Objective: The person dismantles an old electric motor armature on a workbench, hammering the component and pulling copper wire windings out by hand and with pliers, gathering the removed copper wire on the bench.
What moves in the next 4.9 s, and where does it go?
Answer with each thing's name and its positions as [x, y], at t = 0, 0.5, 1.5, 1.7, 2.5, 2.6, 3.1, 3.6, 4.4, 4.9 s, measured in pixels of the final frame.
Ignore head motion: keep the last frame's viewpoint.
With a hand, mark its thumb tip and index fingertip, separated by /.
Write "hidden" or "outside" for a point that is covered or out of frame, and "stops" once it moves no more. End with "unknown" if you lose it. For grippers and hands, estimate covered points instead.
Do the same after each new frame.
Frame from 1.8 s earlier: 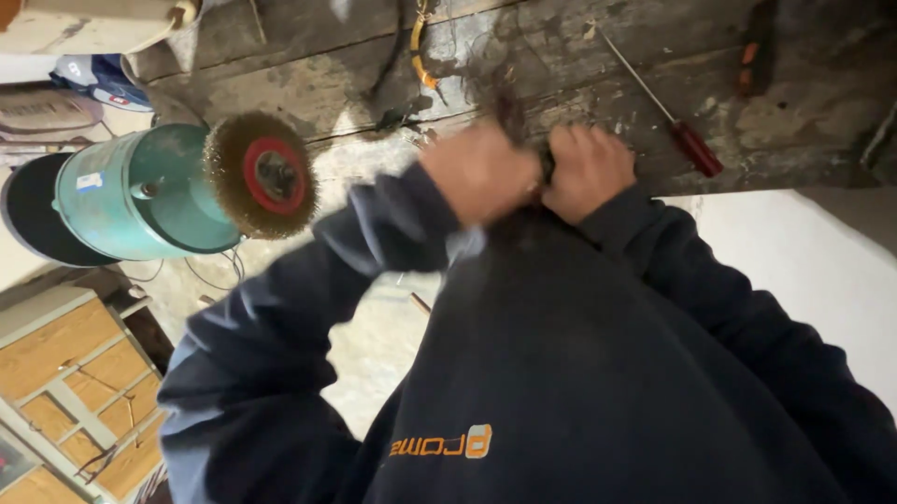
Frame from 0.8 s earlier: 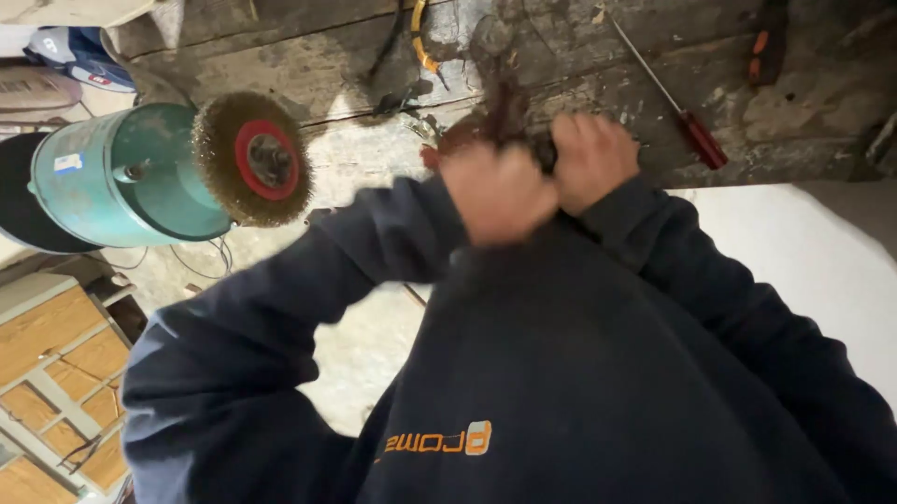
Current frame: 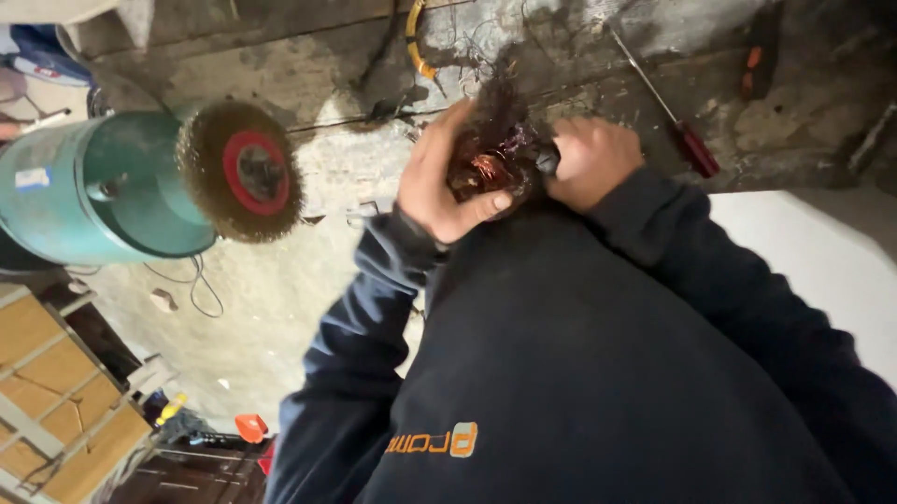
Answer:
motor armature with copper windings: [488, 171] [473, 200] [480, 197] [483, 205] [477, 205] [483, 206] [475, 201] [483, 208] [488, 212] [472, 209]
red and black pliers: [548, 157] [526, 152] [529, 162] [529, 153] [529, 93] stops
large tangle of copper wire: [507, 119] [507, 119] [507, 119] [507, 119] [470, 152] [486, 140] [471, 148] [472, 142] [476, 145] [466, 154]
left hand: [508, 205]/[469, 103] [493, 203]/[459, 152] [494, 224]/[444, 138] [494, 219]/[469, 129] [491, 218]/[452, 120] [501, 234]/[443, 127] [492, 214]/[438, 116] [501, 234]/[447, 121] [502, 232]/[448, 127] [487, 214]/[444, 121]
right hand: [542, 172]/[554, 123] [552, 138]/[551, 130] [565, 159]/[542, 119] [518, 221]/[500, 137] [487, 212]/[503, 203] [489, 115]/[534, 111] [489, 228]/[491, 222] [483, 140]/[510, 142] [485, 132]/[504, 137] [505, 183]/[508, 184]

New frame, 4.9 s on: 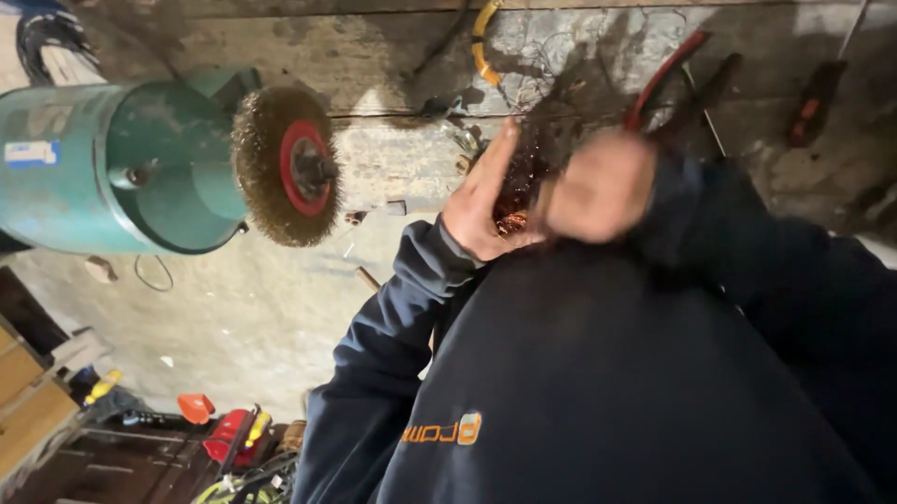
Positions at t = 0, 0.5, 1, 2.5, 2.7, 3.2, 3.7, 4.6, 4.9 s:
red and black pliers: [667, 105] [667, 105] [667, 105] [667, 105] [667, 105] [667, 105] [658, 75] [586, 161] [573, 161]
large tangle of copper wire: [533, 161] [531, 164] [531, 173] [539, 137] [537, 161] [545, 135] [520, 112] [511, 120] [511, 120]
left hand: [529, 224]/[509, 127] [531, 227]/[507, 128] [540, 243]/[502, 129] [536, 239]/[494, 129] [530, 263]/[471, 129] [579, 178]/[591, 147] [542, 114]/[551, 102] [535, 98]/[547, 107] [537, 100]/[550, 109]
right hand: [561, 194]/[566, 194] [540, 218]/[551, 219] [557, 127]/[560, 125] [549, 108]/[563, 96] [549, 174]/[568, 157] [555, 155]/[558, 96] [650, 127]/[618, 107] [634, 188]/[605, 135] [626, 175]/[597, 140]

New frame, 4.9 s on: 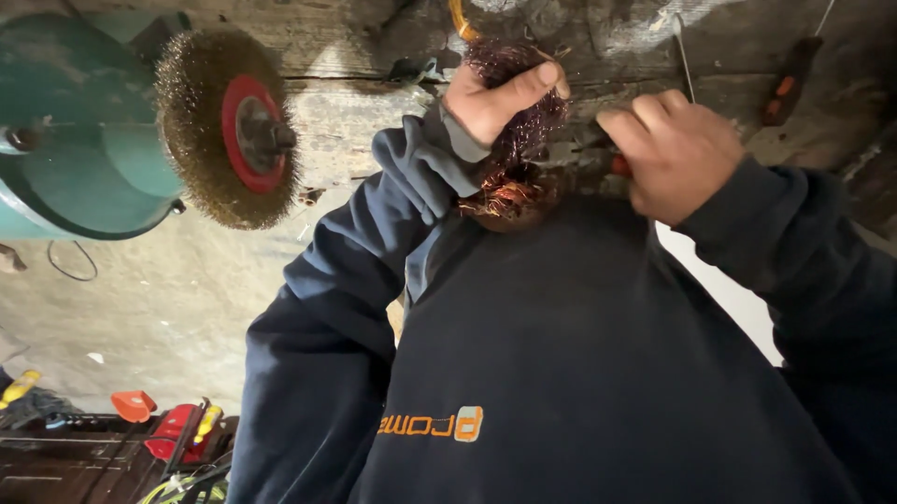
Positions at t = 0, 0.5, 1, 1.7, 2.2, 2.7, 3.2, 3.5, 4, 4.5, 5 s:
motor armature with copper windings: [510, 196] [510, 196] [510, 196] [510, 196] [510, 196] [510, 196] [510, 196] [510, 196] [510, 196] [444, 183] [434, 200]
red and black pliers: [591, 150] [613, 139] [570, 138] [732, 142] hidden hidden hidden hidden [694, 132] [527, 157] [461, 147]
large tangle of copper wire: [516, 95] [511, 103] [500, 94] outside outside outside outside hidden hidden hidden hidden
small tuft of copper wire: hidden hidden hidden hidden hidden hidden hidden hidden [487, 118] [434, 114] [431, 143]
left hand: [548, 73]/[560, 83] [536, 78]/[552, 84] [521, 71]/[544, 78] outside outside outside outside outside [448, 179]/[427, 107] [459, 143]/[464, 132] [456, 160]/[454, 145]
right hand: [634, 160]/[607, 121] [640, 128]/[638, 120] [613, 123]/[564, 91] [623, 132]/[654, 70] [649, 96]/[693, 37] [655, 101]/[661, 78] [664, 104]/[727, 43] [684, 97]/[733, 52] [655, 165]/[666, 128] [579, 160]/[573, 120] [540, 119]/[502, 78]

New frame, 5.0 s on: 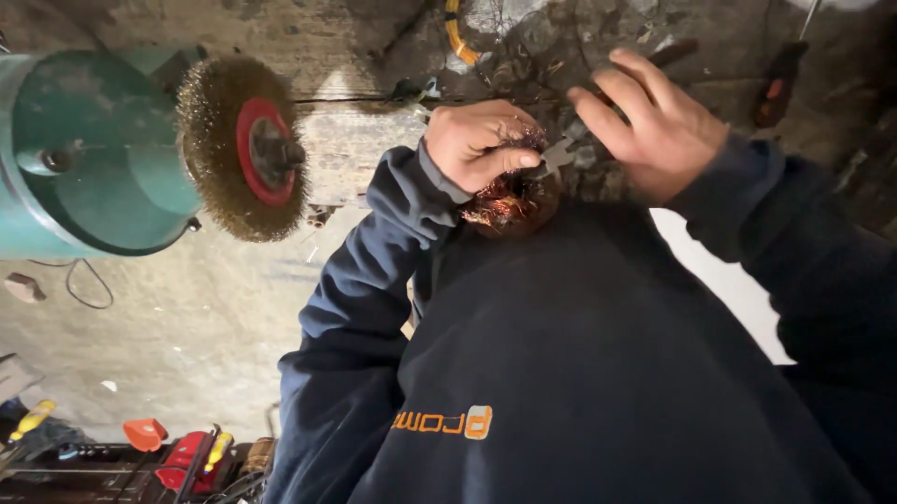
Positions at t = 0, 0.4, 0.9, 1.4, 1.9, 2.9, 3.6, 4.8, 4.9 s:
motor armature with copper windings: [514, 200] [516, 194] [508, 185] [511, 187] [505, 184] [497, 186] [507, 181] stops
red and black pliers: [586, 137] [579, 133] [563, 133] [544, 152] [568, 133] [547, 138] [556, 136] [541, 133] [545, 131]
small tuft of copper wire: [527, 140] [520, 115] [469, 117] [469, 117] [469, 117] [469, 117] [494, 73] [483, 95] [486, 91]
left hand: [539, 160]/[533, 145] [540, 137]/[523, 113] [500, 217]/[473, 165] [490, 209]/[487, 186] [493, 214]/[481, 184] [460, 159]/[463, 120] [524, 100]/[500, 96] [506, 93]/[496, 83] [506, 94]/[493, 86]
right hand: [613, 119]/[579, 80] [621, 128]/[590, 78] [598, 114]/[575, 65] [566, 127]/[556, 89] [613, 128]/[584, 117] [581, 126]/[551, 83] [599, 128]/[577, 109] [566, 110]/[545, 71] [563, 108]/[549, 79]

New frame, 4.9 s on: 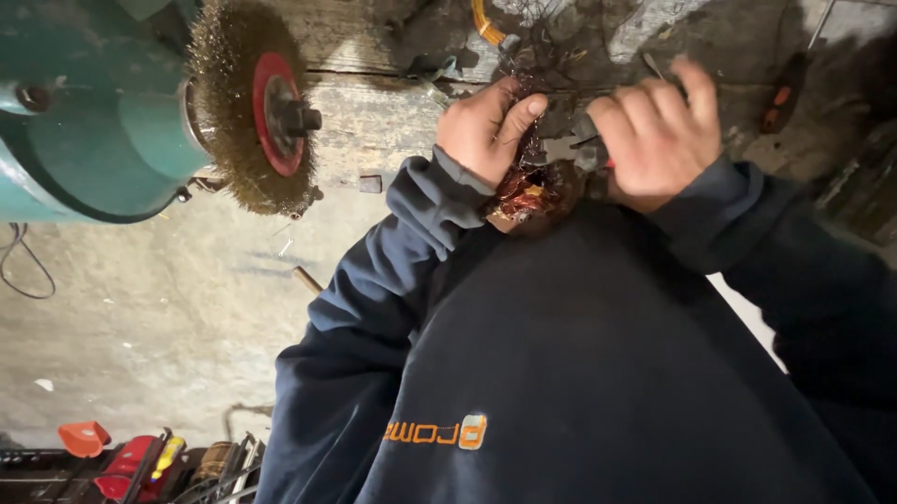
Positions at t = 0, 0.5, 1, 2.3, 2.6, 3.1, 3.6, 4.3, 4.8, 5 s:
motor armature with copper windings: [534, 197] [534, 197] [537, 196] [606, 146] [609, 152] [583, 173] [598, 148] [585, 158] [568, 130] [568, 117]
red and black pliers: [583, 147] [598, 149] [595, 154] [625, 175] [623, 179] [608, 182] [608, 158] [583, 177] [593, 147] [584, 138]
small tuft of copper wire: [530, 101] [535, 97] [551, 127] [680, 82] stops
left hand: [543, 104]/[527, 93] [547, 107]/[531, 94] [561, 141]/[547, 122] [625, 173]/[606, 76] [613, 180]/[613, 84] [594, 196]/[592, 113] [612, 160]/[592, 77] [582, 161]/[585, 82] [574, 137]/[571, 64] [582, 134]/[568, 55]
right hand: [604, 126]/[595, 95] [623, 127]/[621, 87] [617, 124]/[618, 90] [616, 189]/[631, 144] [611, 193]/[631, 149] [607, 187]/[615, 151] [598, 177]/[612, 148] [584, 175]/[599, 142] [583, 159]/[607, 118] [581, 158]/[600, 119]

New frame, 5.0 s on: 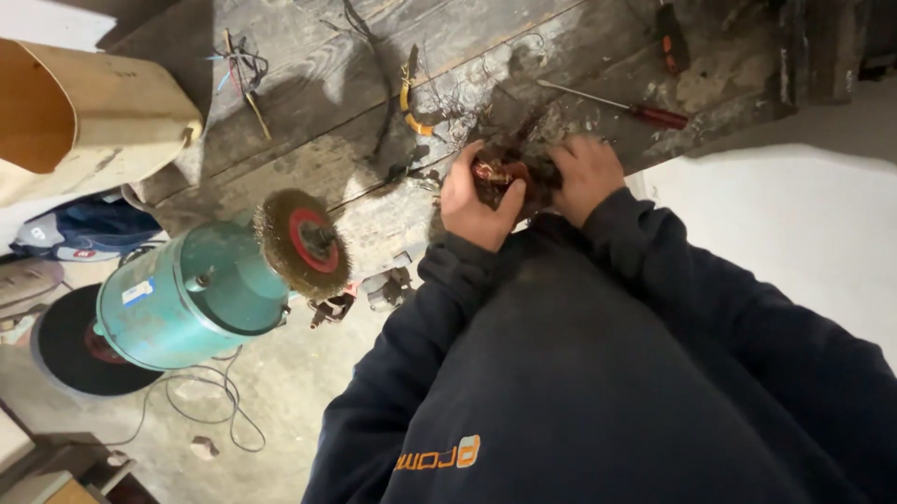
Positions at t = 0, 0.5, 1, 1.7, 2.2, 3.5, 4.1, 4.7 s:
motor armature with copper windings: [502, 176] [515, 169] [499, 175] [487, 201] [504, 209] [488, 194] [481, 204] [488, 194]
red and black pliers: [548, 171] [565, 169] [551, 161] [534, 162] [526, 160] [572, 67] [589, 68] [589, 68]
small tuft of copper wire: [530, 123] [530, 123] [530, 123] [530, 123] [473, 165] [466, 132] [475, 181] [465, 126]
left hand: [519, 181]/[478, 141] [519, 170]/[485, 133] [515, 164]/[480, 138] [465, 211]/[443, 175] [501, 170]/[483, 138] [480, 199]/[443, 161] [502, 207]/[452, 173] [509, 210]/[455, 172]
right hand: [554, 186]/[551, 153] [570, 181]/[566, 146] [561, 173]/[560, 146] [555, 165]/[548, 140] [549, 151]/[542, 145] [578, 81]/[566, 25] [487, 184]/[482, 178] [471, 151]/[476, 149]

